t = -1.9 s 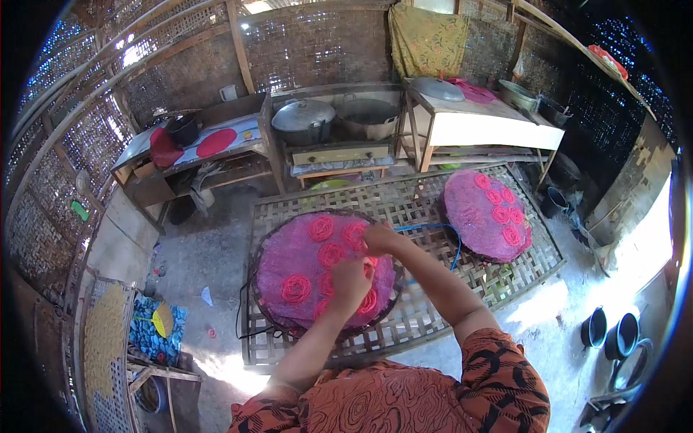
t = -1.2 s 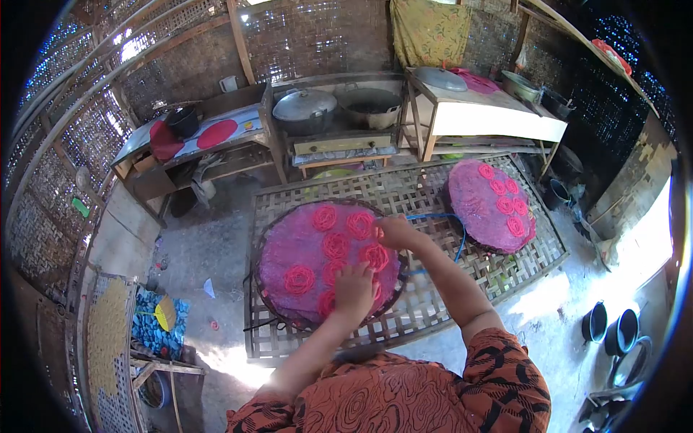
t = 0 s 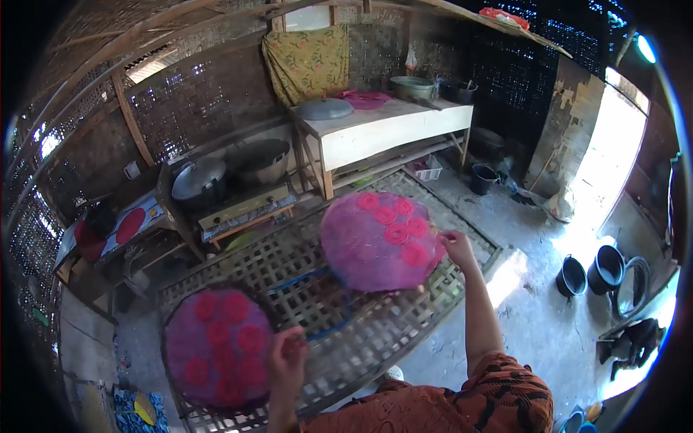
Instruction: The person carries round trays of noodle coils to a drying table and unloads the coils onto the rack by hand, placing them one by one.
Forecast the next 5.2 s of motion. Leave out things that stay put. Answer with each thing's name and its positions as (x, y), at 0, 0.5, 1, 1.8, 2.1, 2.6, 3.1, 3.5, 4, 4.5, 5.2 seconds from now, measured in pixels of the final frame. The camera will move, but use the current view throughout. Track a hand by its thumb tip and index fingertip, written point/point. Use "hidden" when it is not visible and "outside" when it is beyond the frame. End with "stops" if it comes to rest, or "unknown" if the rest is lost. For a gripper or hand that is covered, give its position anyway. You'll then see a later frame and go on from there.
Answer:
pink mesh sheet with red noodle coils: (382, 240) (375, 245) (386, 226) (209, 349) (219, 354) (212, 350) stops
thin black spacer strap: hidden hidden hidden (384, 225) (384, 225) (395, 224) (439, 183) (462, 217) (460, 224) (460, 224) hidden
round woven tray with purple netting: hidden hidden (384, 241) (384, 241) (384, 241) (384, 241) (384, 241) (384, 241) (394, 229) (346, 259) hidden
round red-pink mesh liner: hidden hidden (383, 241) (383, 241) (383, 241) (383, 241) (383, 241) (383, 241) (393, 228) (345, 256) hidden
yellow noodle coil: hidden hidden hidden hidden (354, 212) (354, 212) (354, 212) (354, 212) (358, 209) (290, 202) hidden
yellow noodle coil: hidden hidden hidden hidden hidden (383, 204) (383, 204) (383, 204) (381, 198) (334, 193) hidden
yellow noodle coil: hidden hidden hidden hidden hidden (403, 210) (403, 210) (403, 210) (405, 195) (374, 200) hidden
yellow noodle coil: hidden hidden hidden hidden (346, 233) (346, 233) (346, 233) (346, 233) (351, 231) (277, 242) hidden
yellow noodle coil: hidden hidden hidden hidden (374, 228) (374, 228) (374, 228) (374, 228) (376, 220) (327, 229) hidden
yellow noodle coil: hidden hidden hidden hidden hidden (402, 232) (402, 232) (402, 232) (404, 219) (377, 236) hidden
yellow noodle coil: hidden hidden hidden hidden (424, 229) (424, 229) (424, 229) (424, 229) (427, 208) (416, 226) outside
yellow noodle coil: hidden hidden hidden hidden (364, 250) (364, 250) (364, 250) (364, 250) (369, 246) (314, 276) hidden
yellow noodle coil: hidden hidden hidden hidden (397, 260) (397, 260) (397, 260) (397, 260) (399, 250) (375, 290) outside
yellow noodle coil: hidden hidden hidden hidden (421, 249) (421, 249) (421, 249) (421, 249) (427, 230) (420, 266) outside
left hand: (303, 346)/(299, 331) (370, 284)/(362, 274) (385, 243)/(377, 224) (186, 425)/(173, 421) (205, 391)/(192, 381) (395, 253)/(391, 240) (329, 231)/(321, 227) (353, 314)/(339, 304) (358, 314)/(351, 305) (313, 390)/(293, 364) unknown
right hand: (441, 238)/(441, 235) (419, 210)/(421, 209) (412, 199)/(413, 198) (233, 294)/(234, 287) (304, 279)/(303, 274) (422, 224)/(419, 219) (477, 184)/(473, 184) (445, 234)/(447, 239) (438, 214)/(426, 211) (439, 240)/(415, 233) outside

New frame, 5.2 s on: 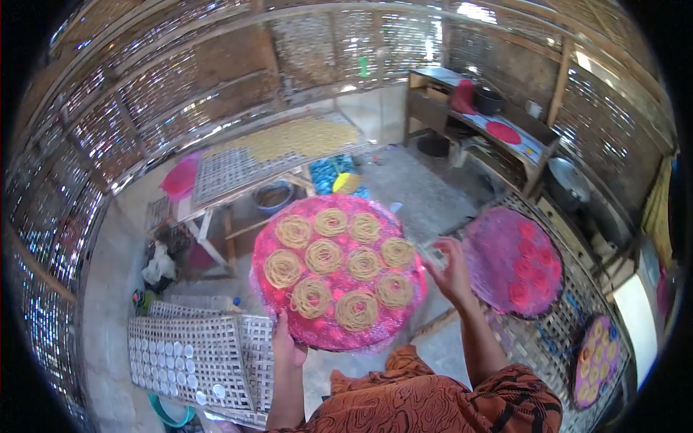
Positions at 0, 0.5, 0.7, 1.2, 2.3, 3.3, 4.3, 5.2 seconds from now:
round woven tray with purple netting: (338, 273) (279, 223) (274, 201) (260, 170) (248, 151) (215, 159) (216, 160) (224, 159)
round red-pink mesh liner: (338, 272) (279, 222) (274, 201) (260, 170) (248, 151) (216, 159) (216, 160) (225, 159)
yellow noodle coil: (293, 231) (250, 201) (251, 182) (243, 156) (234, 142) (205, 148) (204, 150) (213, 150)
yellow noodle coil: (330, 222) (273, 192) (271, 176) (259, 151) (247, 140) (216, 146) (215, 146) (224, 146)
yellow noodle coil: (364, 227) (293, 191) (288, 176) (273, 151) (257, 137) (268, 161) (262, 153) (262, 153)
yellow noodle coil: (283, 267) (245, 229) (245, 206) (235, 175) (229, 155) (199, 161) (199, 163) (207, 163)
yellow noodle coil: (324, 257) (271, 213) (269, 193) (255, 163) (245, 147) (212, 152) (212, 152) (219, 151)
yellow noodle coil: (364, 263) (298, 213) (291, 194) (272, 165) (258, 149) (224, 157) (266, 163) (263, 158)
yellow noodle coil: (397, 253) (316, 207) (307, 198) (314, 146) hidden hidden hidden hidden
yellow noodle coil: (311, 297) (267, 247) (264, 222) (248, 188) (240, 163) (206, 171) (208, 172) (215, 172)
yellow noodle coil: (356, 310) (299, 249) (293, 224) (270, 189) (257, 165) (221, 173) (222, 172) (229, 171)
yellow noodle coil: (393, 290) (318, 222) (309, 199) (284, 167) (266, 146) (229, 154) (229, 153) (270, 145)
left hand: (283, 311)/(290, 300) (247, 243)/(247, 239) (247, 215)/(248, 214) (233, 177)/(235, 178) (230, 157)/(230, 160) (195, 163)/(198, 166) (197, 163)/(199, 166) (204, 163)/(206, 166)
right hand: (426, 257)/(438, 244) (317, 214)/(319, 210) (308, 204)/(308, 200) (318, 137)/(315, 139) (258, 132)/(259, 132) (269, 156)/(271, 152) (270, 157)/(270, 157) (274, 142)/(273, 142)

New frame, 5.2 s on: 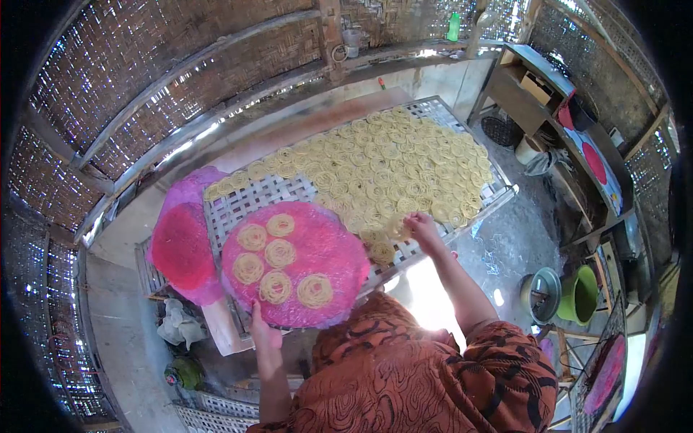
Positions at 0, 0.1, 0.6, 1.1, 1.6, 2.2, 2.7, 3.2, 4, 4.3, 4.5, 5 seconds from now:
round woven tray with purple netting: (293, 265) (287, 265) (314, 241) (304, 247) (317, 254) (356, 259) (315, 251) (371, 256) (348, 240) (362, 248) (334, 248) (355, 242)
round red-pink mesh liner: (295, 264) (288, 264) (315, 239) (305, 246) (320, 253) (358, 257) (318, 250) (374, 254) (350, 239) (364, 247) (337, 248) (357, 242)
yellow noodle coil: (252, 237) (245, 238) (275, 209) (266, 213) (281, 215) (333, 215) (279, 211) (353, 210) (322, 199) (336, 203) (304, 206) (332, 196)
yellow noodle coil: (280, 225) (273, 226) (304, 199) (295, 205) (312, 208) (391, 204) (411, 225) hidden hidden hidden hidden hidden
yellow noodle coil: (248, 267) (242, 269) (274, 240) (262, 245) (273, 248) (317, 244) (269, 244) (336, 236) (310, 228) (322, 231) (290, 237) (316, 225)
yellow noodle coil: (279, 253) (273, 253) (305, 226) (294, 233) (309, 238) (354, 242) (306, 236) (381, 231) (428, 241) (428, 241) (428, 241) hidden
yellow noodle coil: (275, 287) (270, 287) (304, 260) (291, 267) (299, 274) (335, 275) (295, 271) (352, 267) (335, 255) (388, 224) (434, 205) hidden
yellow noodle coil: (314, 290) (309, 289) (340, 263) (404, 233) (401, 244) (402, 245) (402, 247) hidden hidden hidden hidden hidden
left hand: (257, 301)/(259, 293) (251, 301)/(251, 293) (284, 276)/(280, 269) (268, 282)/(266, 275) (274, 287)/(272, 280) (311, 279)/(313, 272) (272, 283)/(271, 274) (327, 272)/(328, 265) (312, 264)/(311, 257) (319, 268)/(317, 262) (291, 275)/(290, 267) (311, 263)/(311, 257)
right hand: (406, 220)/(404, 217) (407, 217)/(403, 214) (342, 268)/(345, 260) (415, 223)/(413, 223) (406, 233)/(403, 222) (409, 197)/(400, 200) (418, 226)/(419, 211) (391, 226)/(386, 227) (394, 250)/(388, 237) (406, 223)/(401, 221) (444, 200)/(440, 199) (419, 205)/(413, 195)

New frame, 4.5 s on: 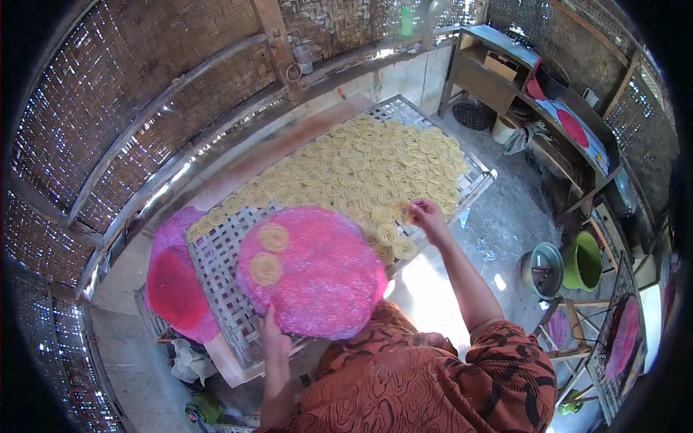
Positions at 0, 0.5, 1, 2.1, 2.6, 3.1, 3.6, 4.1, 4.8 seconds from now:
round woven tray with purple netting: (310, 273) (327, 265) (352, 266) (359, 265) (343, 216) (415, 159) (412, 151) (419, 161) (444, 191)
round red-pink mesh liner: (312, 272) (329, 264) (354, 265) (362, 264) (346, 215) (417, 159) (413, 151) (419, 160) (463, 197)
yellow noodle coil: (273, 237) (296, 223) (389, 193) hidden hidden hidden hidden hidden hidden
yellow noodle coil: (265, 268) (286, 254) (312, 251) (334, 232) (497, 160) (454, 120) (428, 116) hidden hidden
left hand: (272, 305)/(271, 297) (287, 292)/(288, 285) (305, 286)/(310, 280) (318, 290)/(318, 284) (306, 249)/(304, 246) (393, 177)/(387, 178) (398, 171)/(390, 173) (410, 187)/(400, 187) (449, 227)/(441, 224)
right hand: (412, 205)/(408, 204) (387, 215)/(379, 206) (409, 190)/(405, 188) (357, 226)/(350, 226) (496, 154)/(498, 142) (455, 117)/(452, 114) (423, 118)/(423, 116) (407, 122)/(406, 119) (476, 181)/(469, 181)

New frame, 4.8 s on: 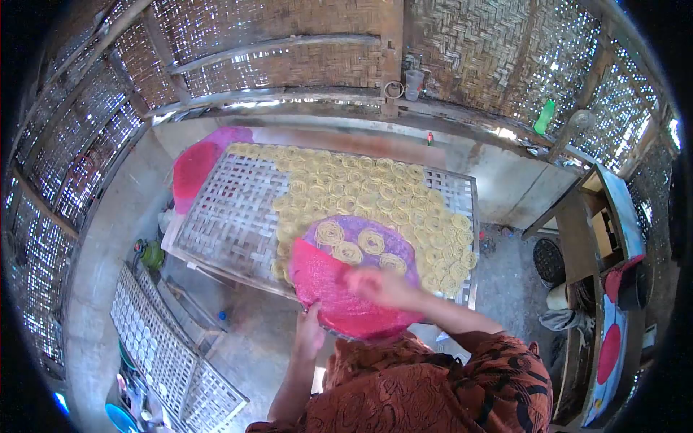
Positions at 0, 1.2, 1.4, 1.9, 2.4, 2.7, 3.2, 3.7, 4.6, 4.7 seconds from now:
round woven tray with purple netting: (357, 276) (422, 267) (435, 250) (440, 237) (432, 239) (432, 242) (453, 230) (420, 237) (431, 232) (430, 233)
round red-pink mesh liner: (349, 294) (430, 284) (449, 264) (449, 248) (446, 250) (442, 252) (459, 238) (439, 249) (447, 244) (447, 245)
yellow noodle coil: (371, 242) (455, 196) (460, 193) (467, 188) hidden hidden hidden hidden hidden hidden
yellow noodle coil: (393, 264) (446, 248) (456, 229) (457, 212) (433, 176) (426, 165) (427, 161) hidden hidden hidden
yellow noodle coil: (329, 233) (387, 236) (400, 222) (404, 210) (391, 212) (397, 213) (423, 195) (451, 158) (444, 169) (444, 169)
yellow noodle coil: (346, 254) (405, 250) (418, 235) (421, 221) (412, 223) (415, 224) (436, 215) (452, 173) (453, 183) (454, 182)
yellow noodle coil: hidden (438, 259) (451, 239) (452, 223) (444, 224) (447, 229) (467, 217) (433, 224) (445, 219) (443, 220)
left hand: (319, 302)/(322, 293) (399, 306)/(392, 300) (424, 286)/(412, 282) (424, 268)/(415, 265) (424, 273)/(412, 270) (420, 276)/(408, 273) (441, 260)/(433, 256) (419, 278)/(407, 275) (429, 270)/(418, 266) (428, 271)/(419, 267)
right hand: (354, 291)/(355, 285) (459, 192)/(456, 191) (459, 197)/(456, 194) (464, 220)/(461, 217) (439, 172)/(436, 165) (433, 178)/(428, 170) (426, 195)/(423, 194) (451, 159)/(449, 154) (450, 184)/(449, 182) (453, 183)/(452, 181)

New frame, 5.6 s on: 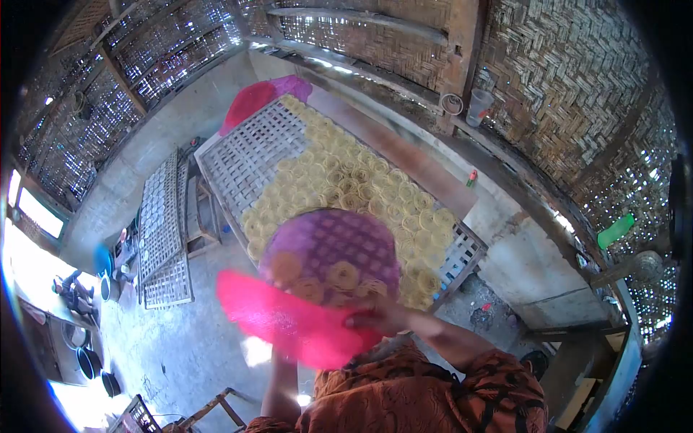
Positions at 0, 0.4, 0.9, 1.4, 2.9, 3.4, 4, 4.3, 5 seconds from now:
round woven tray with purple netting: (330, 276) (234, 294) (340, 281) (341, 259) (367, 246) (353, 246) (388, 232) (363, 235) (414, 258)
round red-pink mesh liner: (301, 323) (346, 253) (436, 259) stops
yellow noodle coil: (342, 276) (247, 293) (358, 285) (453, 267) (452, 274) (452, 274) (452, 274) (452, 274) hidden
yellow noodle coil: (371, 291) (279, 302) (332, 297) (387, 288) (409, 274) (455, 250) (457, 254) (457, 254) hidden
yellow noodle coil: (340, 302) (262, 324) (357, 318) (356, 301) (385, 289) (370, 284) (411, 271) (473, 237) hidden
yellow noodle coil: (307, 291) (225, 320) (327, 297) (323, 277) (353, 266) (337, 265) (378, 252) (349, 254) (404, 271)
yellow noodle coil: (284, 267) (197, 305) (304, 270) (301, 248) (331, 237) (312, 239) (354, 224) (324, 229) (387, 245)
left hand: (277, 305)/(285, 292) (208, 336)/(209, 327) (298, 304)/(300, 295) (294, 282)/(295, 273) (325, 271)/(324, 264) (310, 273)/(308, 266) (352, 261)/(340, 253) (336, 277)/(319, 258) (380, 281)/(374, 270)
right hand: (350, 317)/(342, 308) (370, 245)/(373, 233) (355, 291)/(357, 279) (463, 262)/(460, 259) (410, 280)/(410, 274) (467, 253)/(465, 249) (412, 278)/(414, 270) (479, 235)/(478, 230) (409, 280)/(414, 275)

